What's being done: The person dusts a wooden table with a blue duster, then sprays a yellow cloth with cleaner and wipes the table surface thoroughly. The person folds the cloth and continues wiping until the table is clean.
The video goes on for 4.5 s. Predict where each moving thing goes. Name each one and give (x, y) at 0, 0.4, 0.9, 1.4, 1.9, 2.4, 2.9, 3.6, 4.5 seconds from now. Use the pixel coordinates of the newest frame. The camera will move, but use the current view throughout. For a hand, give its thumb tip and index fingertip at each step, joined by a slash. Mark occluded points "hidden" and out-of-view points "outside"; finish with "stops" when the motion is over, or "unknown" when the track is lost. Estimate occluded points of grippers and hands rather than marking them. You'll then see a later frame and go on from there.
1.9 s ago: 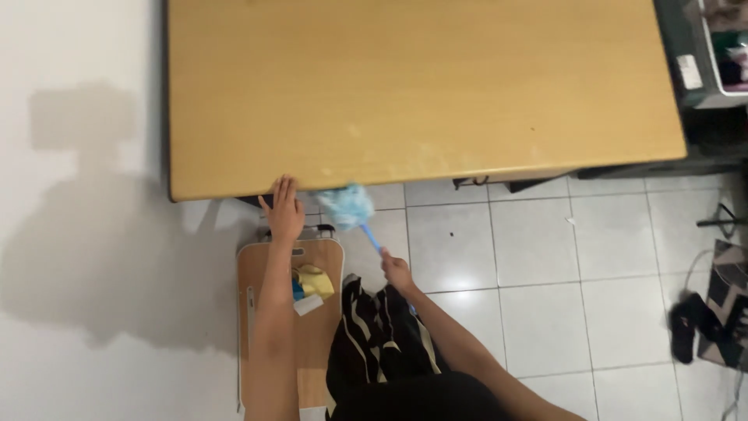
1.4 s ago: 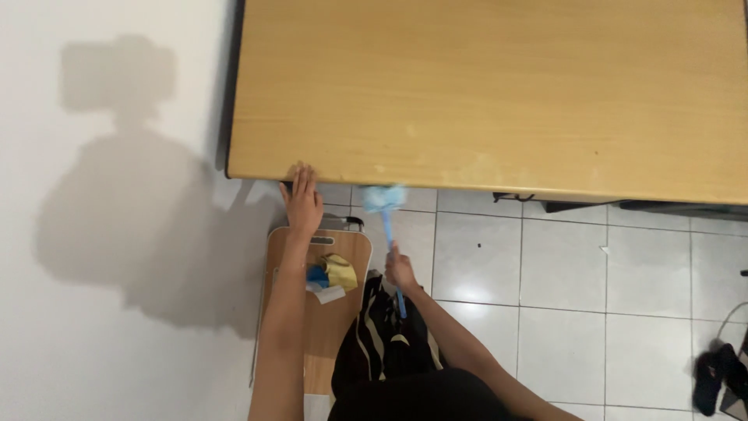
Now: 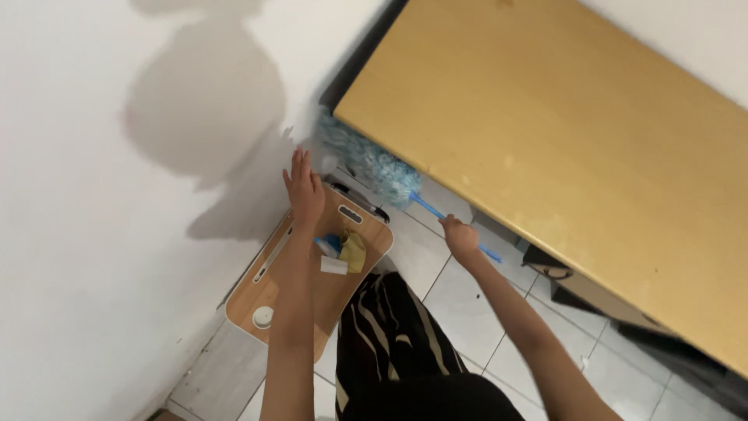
blue fluffy duster: (383, 173) (379, 169) (383, 185) (383, 189) (407, 208) (394, 196) (399, 185) (417, 221) (425, 97)
left hand: (310, 171)/(308, 148) (319, 172)/(315, 148) (378, 133)/(381, 109) (381, 134)/(388, 115) (392, 146)/(399, 129) (391, 145)/(399, 127) (392, 147)/(400, 125) (318, 142)/(319, 150) (369, 162)/(364, 147)
right hand: (438, 222)/(447, 225) (429, 209)/(429, 205) (416, 204)/(418, 204) (418, 207)/(419, 205) (438, 270)/(436, 288) (396, 254)/(390, 271) (394, 240)/(389, 257) (512, 297)/(512, 301) (532, 41)/(544, 34)

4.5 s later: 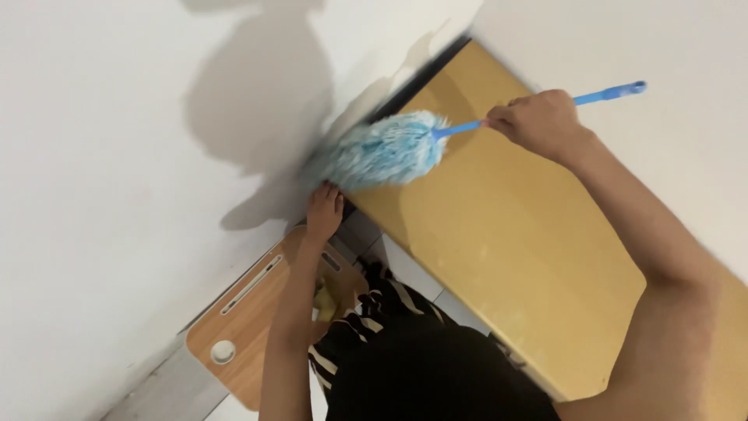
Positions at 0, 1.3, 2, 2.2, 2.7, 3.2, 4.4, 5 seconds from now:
blue fluffy duster: (395, 147) (421, 89) (409, 108) (441, 79) (433, 98) (605, 170) (622, 312) (649, 345)
left hand: (341, 194)/(339, 179) (365, 211)/(361, 186) (368, 213)/(353, 180) (363, 212)/(352, 183) (356, 210)/(348, 185) (350, 208)/(342, 182) (422, 248)/(420, 252) (426, 276)/(429, 272)
right hand: (487, 122)/(499, 119) (479, 47)/(497, 41) (473, 68)/(487, 62) (498, 52)/(516, 55) (505, 78)/(527, 77) (620, 267)/(610, 276) (561, 389)/(574, 401) outside

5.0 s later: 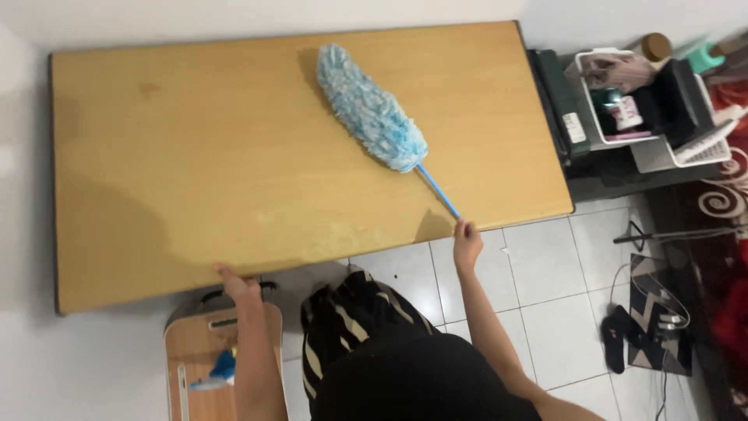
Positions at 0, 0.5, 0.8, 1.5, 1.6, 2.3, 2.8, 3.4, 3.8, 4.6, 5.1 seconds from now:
blue fluffy duster: (380, 122) (395, 130) (395, 130) (395, 130) (395, 130) (396, 135) (286, 60) (210, 40) (298, 34) (224, 48) (379, 29)
large wooden table: (310, 152) (329, 150) (328, 149) (329, 158) (329, 160) (336, 153) stops
left hand: (208, 257)/(221, 245) (236, 250)/(247, 245) (237, 253)/(244, 250) (240, 262)/(243, 262) (240, 260)/(243, 261) (238, 234)/(199, 225) (215, 171)/(176, 150) (197, 153)/(155, 130) (195, 150)/(151, 128) (203, 151)/(158, 129) (263, 134)/(222, 112)
right hand: (458, 217)/(456, 230) (452, 213)/(439, 206) (451, 211)/(441, 205) (454, 221)/(443, 218) (454, 222)/(443, 219) (454, 218)/(457, 210) (386, 100)/(393, 98) (310, 47)/(304, 43) (391, 44)/(386, 40) (324, 52)/(313, 51) (467, 35)/(457, 32)

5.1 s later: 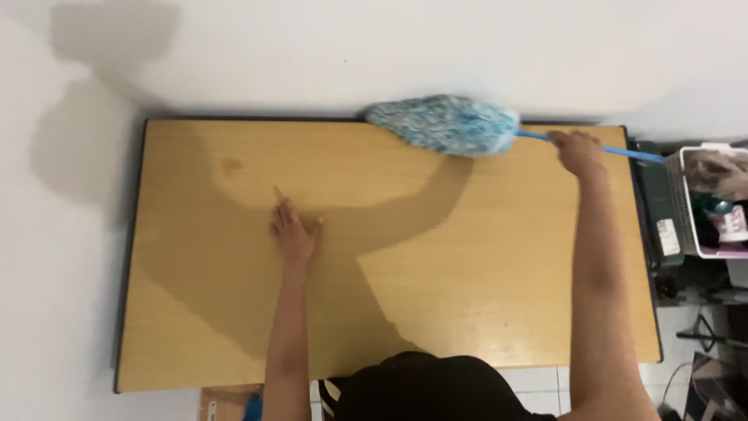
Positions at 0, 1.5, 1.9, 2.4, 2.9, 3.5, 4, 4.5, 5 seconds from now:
blue fluffy duster: (460, 126) (453, 173) (432, 169) (517, 137) (576, 133) (621, 129) (539, 140) (568, 183) (544, 256)
left hand: (322, 221)/(284, 197) (257, 210)/(257, 213) (354, 209)/(353, 195) (425, 191)/(424, 167) (448, 198)/(441, 165) (449, 196)/(442, 163) (448, 196)/(444, 163) (406, 212)/(403, 208) (320, 285)/(326, 269)
right hand: (560, 142)/(549, 134) (475, 254)/(479, 241) (491, 236)/(494, 232) (608, 185)/(597, 178) (648, 154)/(661, 157) (703, 145)/(708, 153) (624, 174)/(633, 178) (560, 283)/(557, 281) (519, 338)/(518, 338)

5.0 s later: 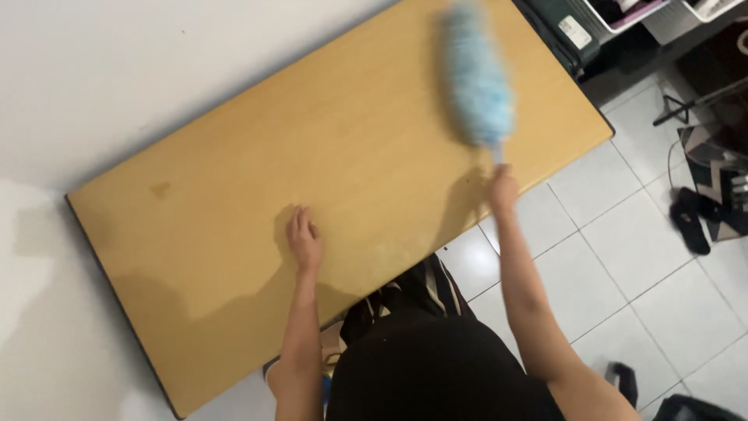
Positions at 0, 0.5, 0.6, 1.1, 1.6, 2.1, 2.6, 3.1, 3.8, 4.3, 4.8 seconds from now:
blue fluffy duster: (482, 91) (376, 214) (420, 203) (448, 155) (296, 172) (136, 287) (145, 278) (457, 175) (567, 187) outside outside
left hand: (310, 222)/(305, 206) (359, 236)/(349, 217) (363, 241)/(350, 219) (346, 244)/(321, 224) (223, 335)/(189, 339) (212, 364)/(183, 378) (209, 400)/(185, 412) (271, 371)/(242, 376) (312, 357)/(290, 354) outside outside
right hand: (497, 166)/(499, 169) (436, 263)/(440, 260) (463, 271)/(463, 261) (466, 210)/(463, 216) (400, 202)/(404, 202) (291, 251)/(289, 242) (299, 237)/(291, 227) (483, 212)/(487, 212) (530, 206)/(526, 212) (372, 364)/(380, 345) outside

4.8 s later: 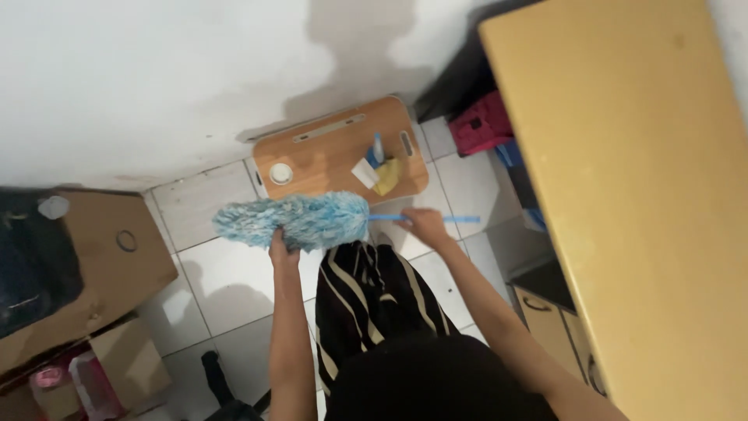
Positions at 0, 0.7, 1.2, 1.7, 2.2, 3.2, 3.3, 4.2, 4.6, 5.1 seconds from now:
blue fluffy duster: (307, 221) (320, 156) (323, 147) (317, 135) stops
blue spray bottle: (375, 152) (375, 152) (375, 152) (384, 152) (382, 138) (470, 190) (491, 199) (712, 204) (712, 198) outside
yellow cloth: (387, 177) (387, 177) (387, 177) (397, 170) (428, 164) (523, 190) (545, 201) outside outside outside
left hand: (278, 220)/(282, 213) (297, 159)/(300, 155) (304, 159)/(298, 158) (397, 169)/(384, 142) (394, 141)/(390, 132) (472, 214)/(506, 201) (490, 222)/(525, 212) (707, 216)/(727, 187) (695, 209)/(720, 179) (732, 57)/(746, 42)
right hand: (391, 223)/(401, 220) (418, 128)/(419, 121) (414, 130)/(416, 123) (396, 169)/(411, 151) (436, 165)/(442, 167) (537, 170)/(546, 157) (558, 180)/(566, 167) (660, 211)/(745, 199) (694, 185)/(731, 177) outside

